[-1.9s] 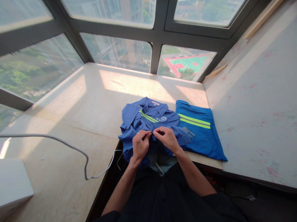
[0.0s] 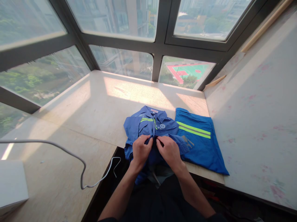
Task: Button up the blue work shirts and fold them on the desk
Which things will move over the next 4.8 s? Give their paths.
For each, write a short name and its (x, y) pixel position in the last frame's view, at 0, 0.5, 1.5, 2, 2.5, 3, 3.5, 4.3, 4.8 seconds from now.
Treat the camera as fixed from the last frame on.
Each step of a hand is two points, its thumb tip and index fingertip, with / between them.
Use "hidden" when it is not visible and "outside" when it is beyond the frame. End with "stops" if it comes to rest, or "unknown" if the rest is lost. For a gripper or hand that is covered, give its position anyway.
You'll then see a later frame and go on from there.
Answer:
purplish-blue work shirt with reflective stripes: (151, 134) (154, 135) (162, 139) (160, 138) (153, 139) (154, 141) (155, 140) (160, 138) (161, 139)
left hand: (151, 138)/(152, 137) (159, 141)/(162, 140) (167, 137)/(167, 140) (166, 138)/(166, 140) (138, 136)/(140, 129) (157, 129)/(158, 128) (160, 129)/(162, 128) (168, 131)/(169, 130) (167, 132)/(168, 132)
right hand: (157, 140)/(154, 139) (161, 139)/(161, 145) (173, 140)/(176, 149) (171, 135)/(173, 142) (174, 137)/(176, 145) (178, 137)/(178, 141) (166, 133)/(160, 130) (171, 130)/(169, 131) (173, 132)/(170, 133)

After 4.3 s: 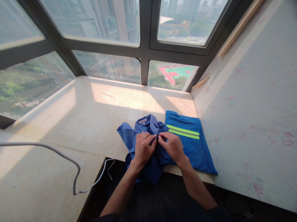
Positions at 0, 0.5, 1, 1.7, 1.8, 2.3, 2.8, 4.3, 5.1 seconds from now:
left hand: (156, 138)/(157, 137) (155, 138)/(157, 138) (155, 141)/(156, 140) (154, 138)/(155, 140) (155, 139)/(155, 140) (155, 140)/(159, 140) (156, 142)/(161, 139) (161, 146)/(160, 143) (156, 142)/(158, 145)
right hand: (160, 136)/(157, 137) (161, 138)/(159, 139) (159, 140)/(158, 142) (159, 143)/(157, 142) (160, 142)/(157, 142) (159, 141)/(157, 143) (161, 139)/(159, 144) (161, 142)/(159, 145) (160, 143)/(158, 145)

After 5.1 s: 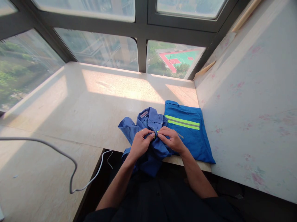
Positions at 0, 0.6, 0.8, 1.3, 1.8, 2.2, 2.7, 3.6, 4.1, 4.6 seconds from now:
purplish-blue work shirt with reflective stripes: (148, 139) (147, 139) (148, 140) (140, 140) (139, 143) (109, 115) (58, 87) (110, 115) (67, 96) (86, 105)
left hand: (154, 134)/(156, 137) (156, 135)/(157, 137) (133, 128)/(135, 131) (128, 140)/(117, 123) (119, 140)/(123, 136) (21, 100)/(13, 102) unknown
right hand: (159, 135)/(156, 137) (161, 130)/(160, 133) (170, 127)/(170, 130) (164, 125)/(165, 128) (152, 121)/(151, 125) (139, 88)/(141, 93) (124, 117)/(126, 112) (135, 130)/(136, 129) (142, 133)/(141, 132) (160, 129)/(158, 128)

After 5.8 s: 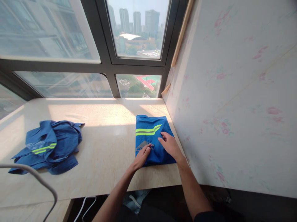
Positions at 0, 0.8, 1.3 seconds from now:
bright blue work shirt with reflective stripes: (155, 139) (141, 142) (141, 142)
left hand: (148, 148)/(152, 144) (100, 146)/(98, 144) (140, 149)/(134, 136)
right hand: (158, 139)/(157, 134) (157, 148)/(156, 136) (155, 149)/(160, 139)

